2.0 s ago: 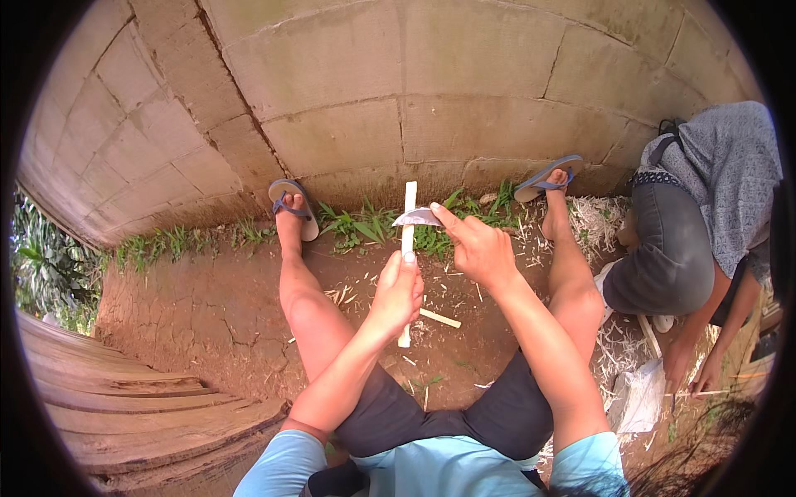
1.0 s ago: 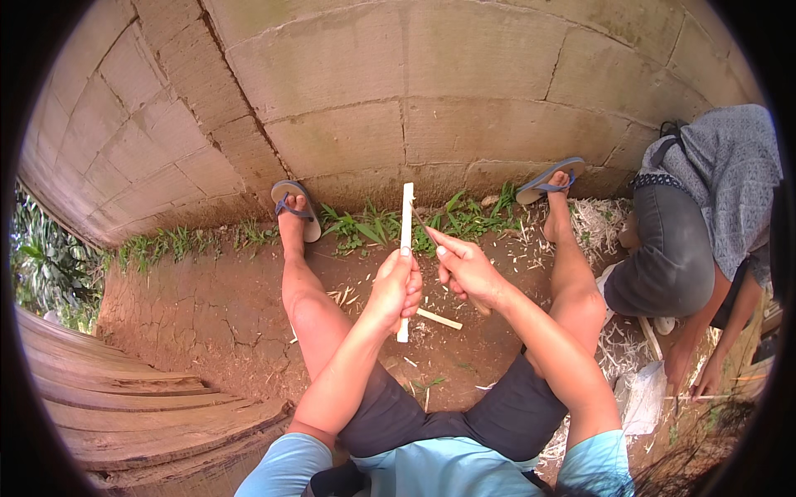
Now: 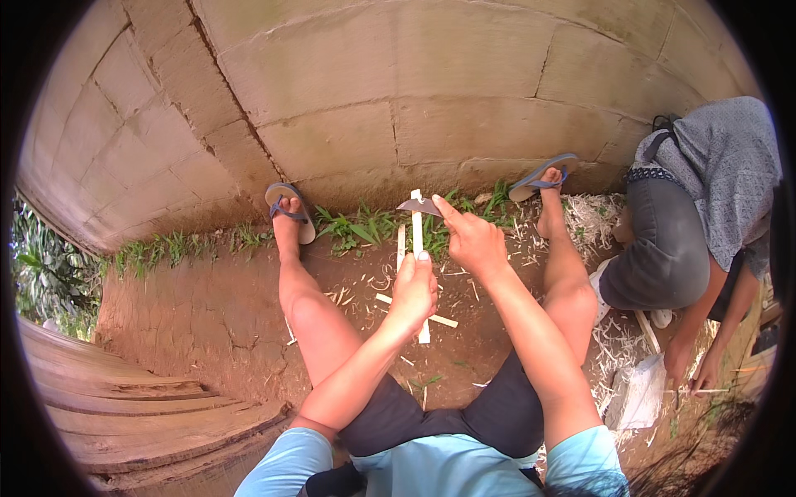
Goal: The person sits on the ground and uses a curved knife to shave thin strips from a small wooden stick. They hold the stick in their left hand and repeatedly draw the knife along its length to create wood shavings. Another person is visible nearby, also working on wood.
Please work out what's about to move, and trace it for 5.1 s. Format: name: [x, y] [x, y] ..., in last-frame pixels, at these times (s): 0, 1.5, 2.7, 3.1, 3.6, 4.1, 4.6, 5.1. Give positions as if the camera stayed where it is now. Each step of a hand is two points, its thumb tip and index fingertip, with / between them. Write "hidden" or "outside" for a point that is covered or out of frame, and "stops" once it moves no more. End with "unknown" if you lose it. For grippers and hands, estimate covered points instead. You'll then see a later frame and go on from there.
pale flat wooden stick: [419, 257] [339, 242] [429, 258] [432, 266] [383, 257] [388, 261] stops
curved knife with wooden handle: [437, 211] [429, 270] [511, 208] [482, 208] [410, 249] [409, 252] [415, 244] [415, 238]
left hand: [425, 253]/[428, 267] [335, 239]/[344, 228] [395, 271]/[435, 277] [417, 279]/[439, 277] [376, 263]/[398, 264] [398, 269]/[410, 274] [415, 283]/[402, 284] [413, 275]/[402, 277]
right hand: [450, 225]/[435, 198] [406, 278]/[410, 280] [491, 203]/[486, 200] [474, 214]/[478, 201] [421, 262]/[413, 243] [422, 264]/[414, 249] [441, 254]/[418, 237] [431, 252]/[422, 232]

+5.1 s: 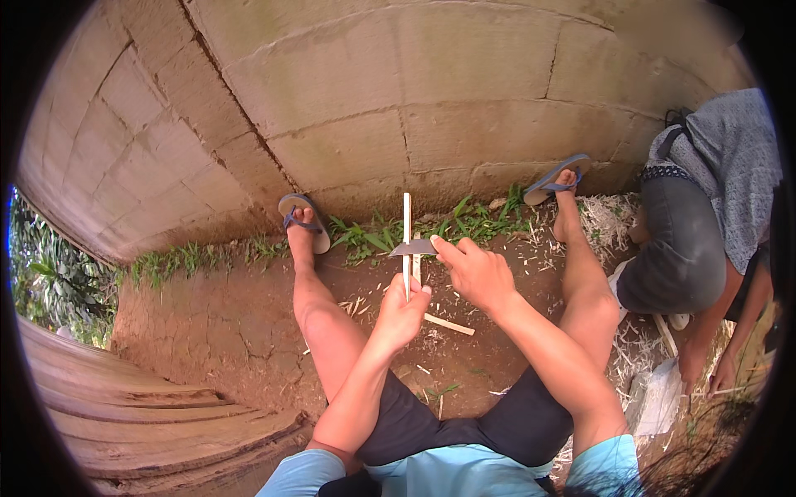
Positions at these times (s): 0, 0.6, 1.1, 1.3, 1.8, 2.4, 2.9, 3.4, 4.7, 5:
pale flat wooden stick: [407, 270] [404, 271] [386, 254] [388, 252] [407, 272] [409, 271] [404, 273] [398, 257] [399, 281] [417, 282]
curved knife with wooden handle: [430, 247] [430, 251] [414, 258] [416, 261] [425, 260] [428, 260] [424, 261] [422, 263] [415, 265] [432, 258]
left hand: [429, 285]/[418, 288] [426, 284]/[417, 287] [396, 271]/[393, 275] [397, 268]/[395, 273] [426, 279]/[421, 283] [427, 276]/[422, 283] [422, 279]/[417, 286] [406, 274]/[405, 279] [419, 287]/[411, 293] [438, 299]/[427, 303]
right hand: [447, 261]/[437, 241] [443, 266]/[436, 246] [426, 275]/[424, 253] [427, 281]/[424, 261] [434, 270]/[426, 253] [436, 270]/[434, 252] [430, 273]/[429, 260] [423, 273]/[427, 252] [426, 273]/[429, 266] [444, 267]/[443, 255]

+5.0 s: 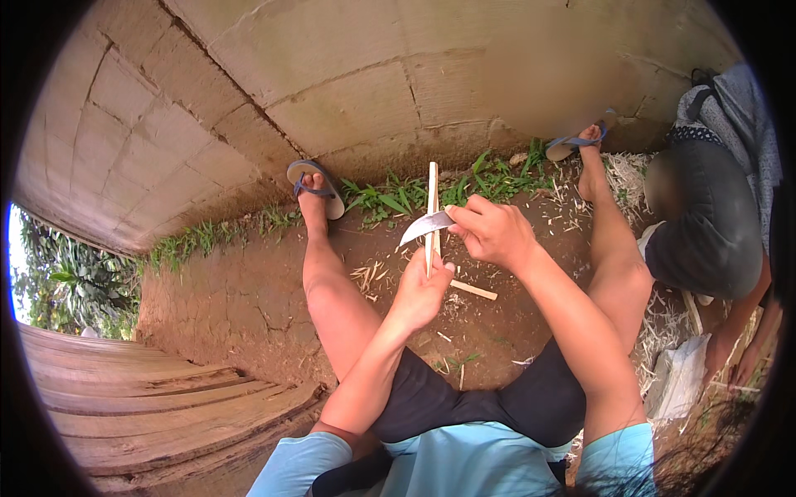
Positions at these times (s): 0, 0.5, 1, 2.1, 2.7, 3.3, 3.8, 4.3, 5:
pale flat wooden stick: [429, 246] [427, 245] [420, 237] [431, 243] [417, 228] [429, 238] [461, 243] [427, 240] [423, 234]
curved knife with wooden handle: [445, 220] [444, 236] [448, 205] [459, 219] [442, 239] [454, 228] [484, 212] [471, 219] [469, 204]
left hand: [453, 265]/[441, 268] [450, 251]/[445, 254] [440, 246]/[437, 244] [451, 254]/[449, 254] [422, 230]/[433, 257] [447, 244]/[445, 255] [485, 266]/[473, 269] [456, 254]/[444, 256] [453, 255]/[443, 257]
right hand: [459, 229]/[456, 216] [460, 251]/[457, 232] [476, 224]/[455, 195] [464, 230]/[472, 215] [454, 257]/[448, 219] [466, 237]/[476, 227] [493, 207]/[500, 205] [488, 229]/[497, 222] [490, 210]/[497, 207]

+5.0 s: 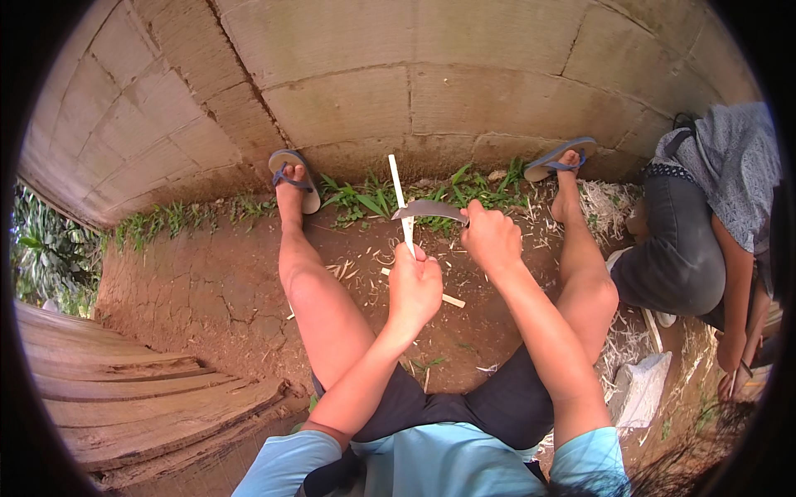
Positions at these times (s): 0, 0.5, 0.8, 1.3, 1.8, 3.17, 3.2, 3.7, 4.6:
pale flat wooden stick: [408, 236] [394, 234] [408, 237] [409, 236] [521, 317] [389, 234] [389, 235] [388, 237] [437, 257]
curved knife with wooden handle: [451, 212] [434, 220] [443, 218] [446, 205] [544, 168] [416, 223] [414, 225] [410, 220] [461, 197]
left hand: [435, 259]/[425, 261] [420, 251]/[409, 254] [430, 255]/[419, 260] [428, 255]/[418, 261] [508, 347]/[497, 334] [384, 239]/[400, 248] [385, 240]/[400, 249] [386, 239]/[396, 250] [434, 265]/[446, 282]
right hand: [471, 220]/[478, 218] [449, 238]/[459, 228] [458, 226]/[464, 216] [453, 222]/[458, 212] [536, 176]/[538, 180] [456, 251]/[424, 220] [455, 253]/[423, 221] [449, 250]/[419, 218] [490, 226]/[468, 192]

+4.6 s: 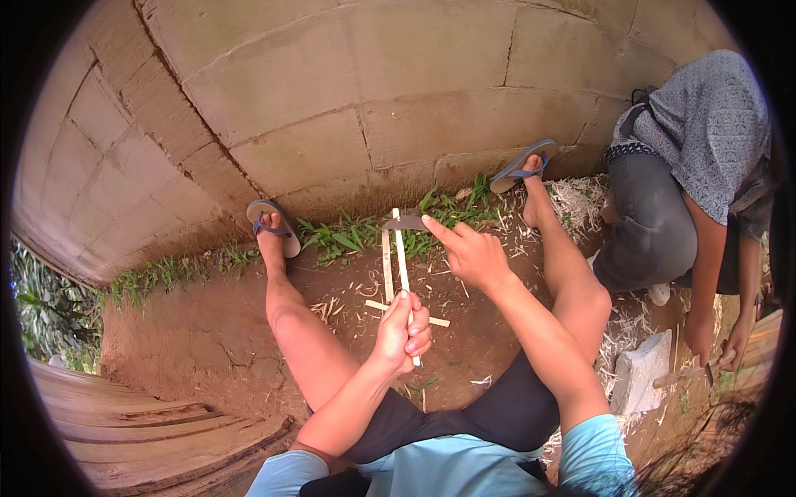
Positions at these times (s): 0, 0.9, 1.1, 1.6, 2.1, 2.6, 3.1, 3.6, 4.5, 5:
pale flat wooden stick: [404, 283] [421, 303] [412, 279] [384, 231] [429, 284] [397, 251] [362, 235] [361, 237] [350, 240] [350, 236]
curved knife with wooden handle: [422, 224] [427, 241] [432, 226] [395, 196] [477, 146] [432, 223] [448, 216] [419, 247] [407, 248] [407, 247]
left hand: [403, 291]/[416, 305] [413, 316]/[425, 332] [409, 290]/[422, 304] [379, 240]/[393, 258] [413, 285]/[422, 301] [391, 260]/[409, 275] [363, 252]/[375, 262] [358, 252]/[366, 261] [361, 261]/[362, 262] [360, 261]/[362, 262]
right hand: [454, 246]/[427, 219] [443, 251]/[433, 225] [439, 241]/[444, 212] [404, 212]/[416, 204] [468, 153]/[475, 160] [436, 231]/[441, 223] [459, 233]/[465, 219] [437, 271]/[436, 253] [420, 263]/[417, 235] [421, 263]/[415, 233]

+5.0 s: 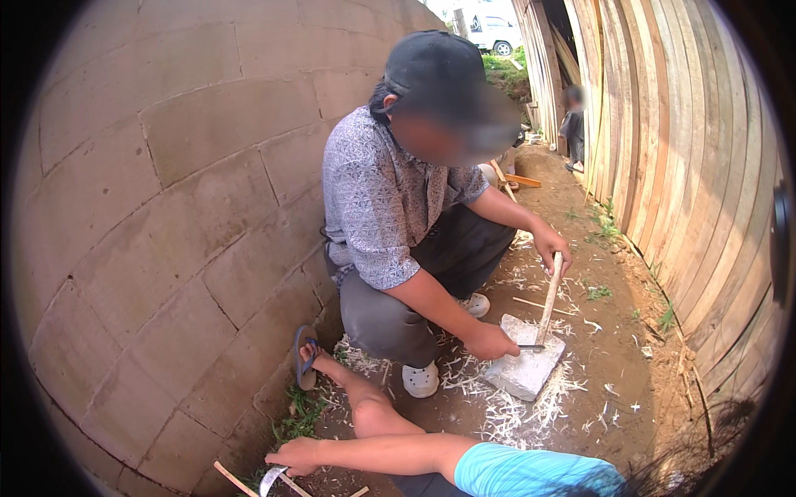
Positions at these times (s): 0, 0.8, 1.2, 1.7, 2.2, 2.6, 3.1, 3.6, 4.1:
pale flat wooden stick: [245, 488] [248, 489] [231, 496] [235, 494] [239, 496] [240, 496] [235, 495] [240, 494] [242, 496]
curved knife with wooden handle: [276, 471] [273, 474] [273, 480] [276, 479] [278, 481] [279, 481] [283, 486] [251, 467] [266, 489]
right hand: [294, 473]/[272, 460] [293, 476]/[270, 464] [293, 482]/[270, 470] [294, 480]/[275, 471] [294, 482]/[281, 474] [296, 484]/[286, 474] [298, 487]/[288, 480] [277, 468]/[247, 456] [282, 488]/[265, 487]

